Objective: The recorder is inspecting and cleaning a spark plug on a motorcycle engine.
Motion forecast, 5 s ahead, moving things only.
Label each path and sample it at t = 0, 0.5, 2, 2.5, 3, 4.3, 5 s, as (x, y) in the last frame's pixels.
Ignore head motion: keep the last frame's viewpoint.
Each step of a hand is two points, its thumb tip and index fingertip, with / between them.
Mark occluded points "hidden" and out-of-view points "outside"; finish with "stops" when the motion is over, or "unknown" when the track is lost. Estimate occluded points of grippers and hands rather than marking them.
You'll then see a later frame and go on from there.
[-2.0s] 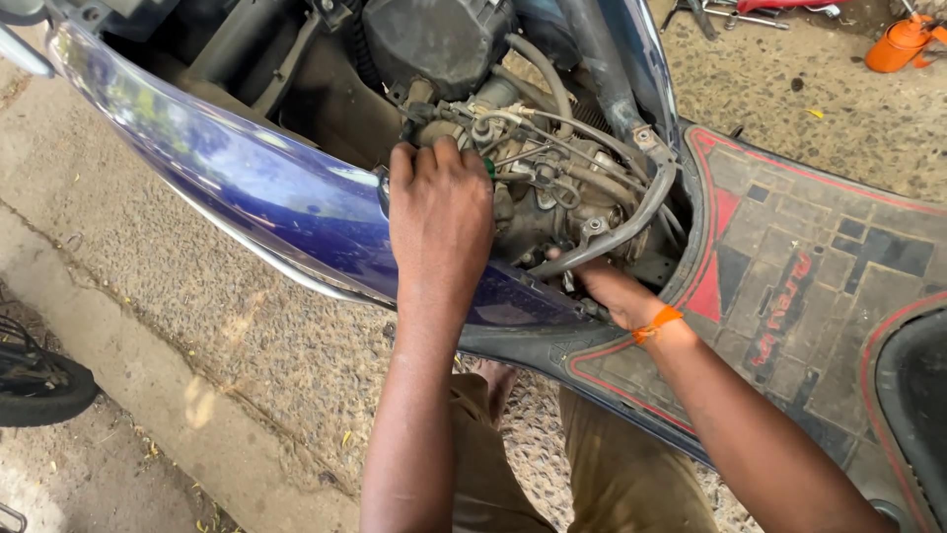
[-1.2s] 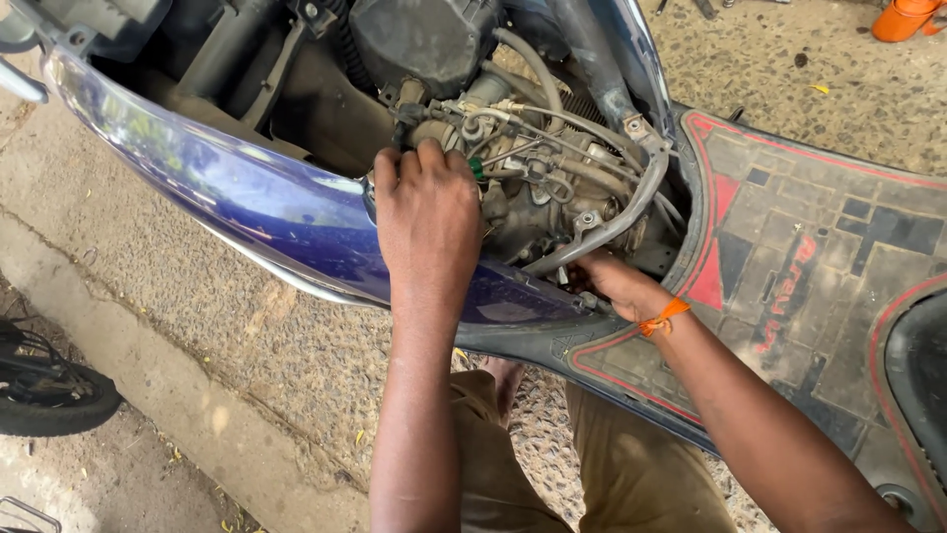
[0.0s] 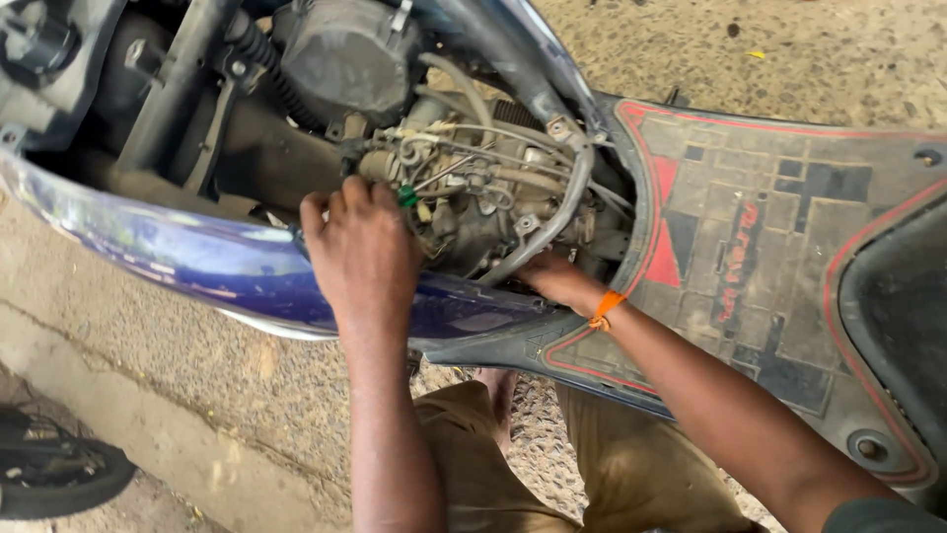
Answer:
green-handled screwdriver: (419, 190) (442, 192) (424, 192) (627, 247) (709, 299) (702, 307) (683, 326)
spark plug: hidden hidden (534, 267) (679, 308) (726, 335) (670, 324) hidden
metal tube socket spanner: hidden hidden (574, 284) (705, 334) (747, 364) (767, 309) (767, 309)
left hand: (370, 219)/(374, 211) (390, 215)/(386, 207) (377, 220)/(383, 209) (564, 304)/(577, 256) (679, 333)/(697, 301) (679, 336)/(683, 311) (548, 408)/(545, 394)
right hand: (520, 270)/(510, 265) (521, 274)/(519, 285) (595, 305)/(589, 289) (715, 366)/(695, 347) (746, 394)/(730, 373) (696, 348)/(698, 314) (689, 352)/(693, 331)

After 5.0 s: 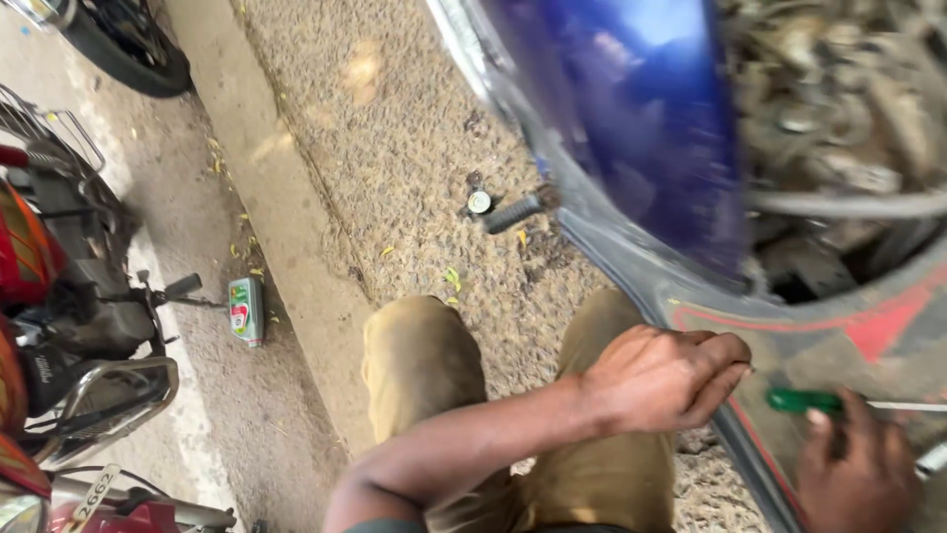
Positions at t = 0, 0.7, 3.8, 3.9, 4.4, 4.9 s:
left hand: (740, 378)/(739, 362) (577, 331)/(573, 327) unknown
right hand: (821, 423)/(848, 412) (730, 395)/(740, 366) unknown

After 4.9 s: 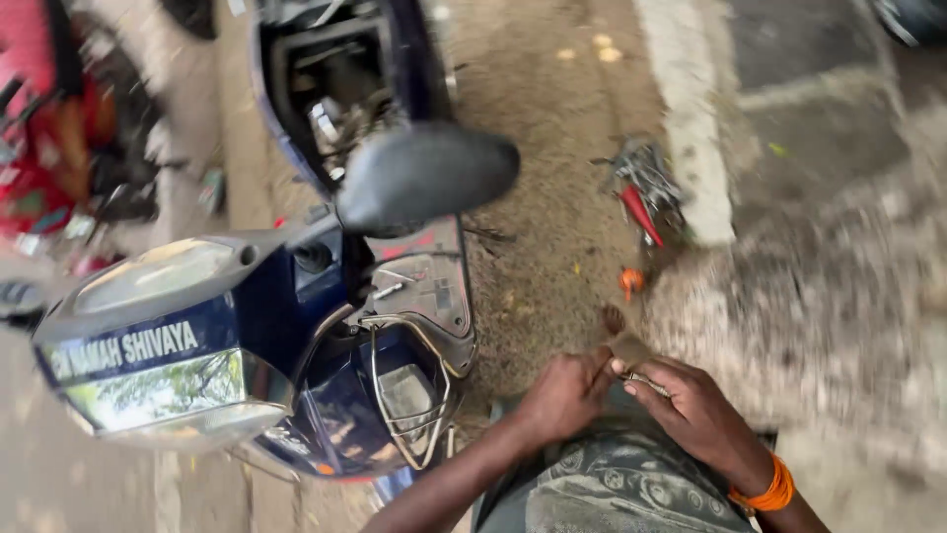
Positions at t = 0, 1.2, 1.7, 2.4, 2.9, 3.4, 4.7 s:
spark plug: (638, 379) (436, 34) outside outside outside outside hidden
left hand: (615, 368)/(607, 369) (419, 56)/(429, 65) outside outside outside outside outside
right hand: (634, 391)/(629, 388) (436, 43)/(439, 46) outside outside (665, 189)/(668, 195) (641, 184)/(635, 197) outside

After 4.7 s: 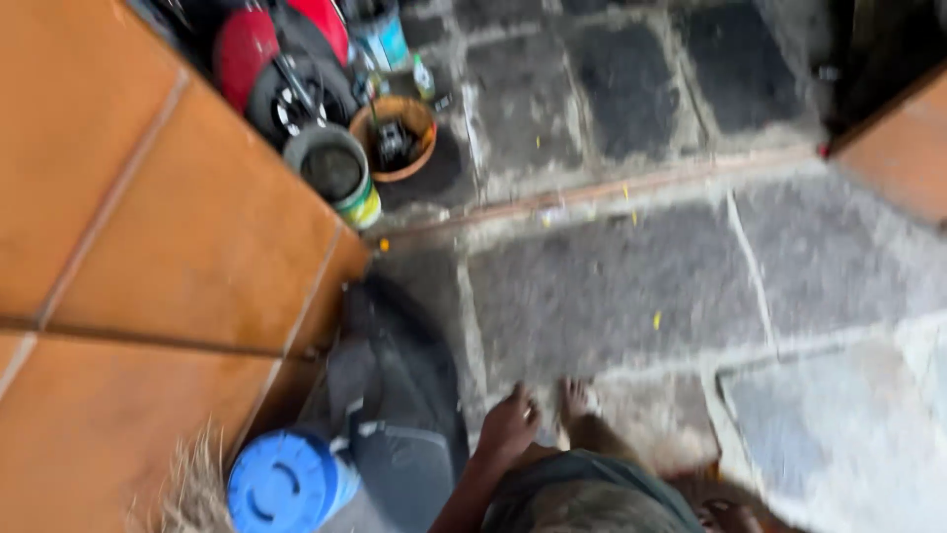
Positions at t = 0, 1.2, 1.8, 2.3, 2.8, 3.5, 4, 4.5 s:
spark plug: hidden hidden hidden hidden hidden (515, 315) outside outside
thin metal pick: hidden hidden (491, 88) hidden hidden hidden hidden outside
left hand: (531, 409)/(519, 390) (463, 128)/(454, 137) unknown
right hand: (707, 526)/(699, 510) (520, 58)/(521, 64) (491, 83)/(488, 86) (452, 58)/(458, 56) (437, 108)/(434, 114) (453, 289)/(450, 300) outside outside

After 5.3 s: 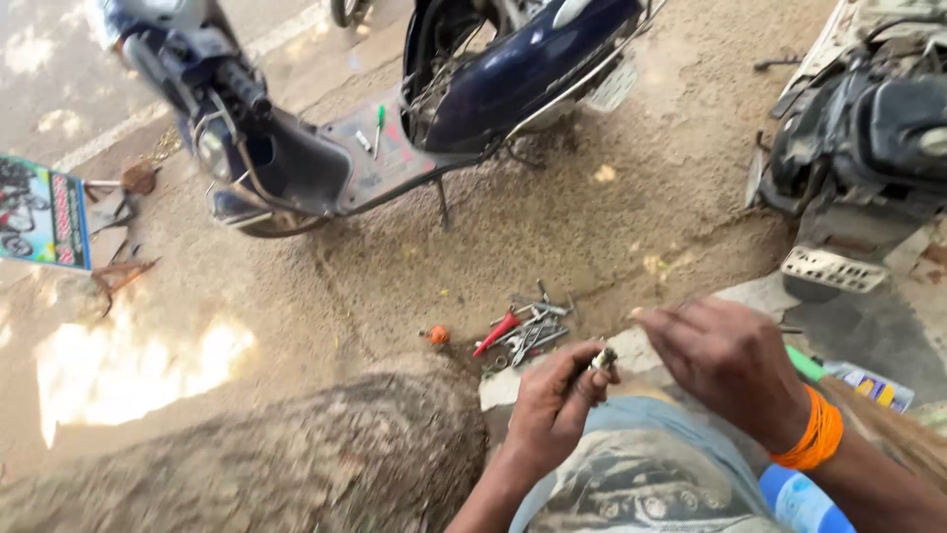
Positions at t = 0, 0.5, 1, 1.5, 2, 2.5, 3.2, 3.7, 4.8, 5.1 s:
spark plug: (604, 358) (616, 203) (530, 78) outside outside outside outside outside outside outside
thin metal pick: hidden hidden (539, 23) outside outside outside outside hidden outside outside
left hand: (603, 373)/(608, 353) (613, 205)/(618, 194) (528, 77)/(536, 77) outside outside outside outside outside outside outside
right hand: (645, 350)/(641, 333) (659, 157)/(657, 138) (547, 29)/(539, 15) outside outside outside outside outside outside outside

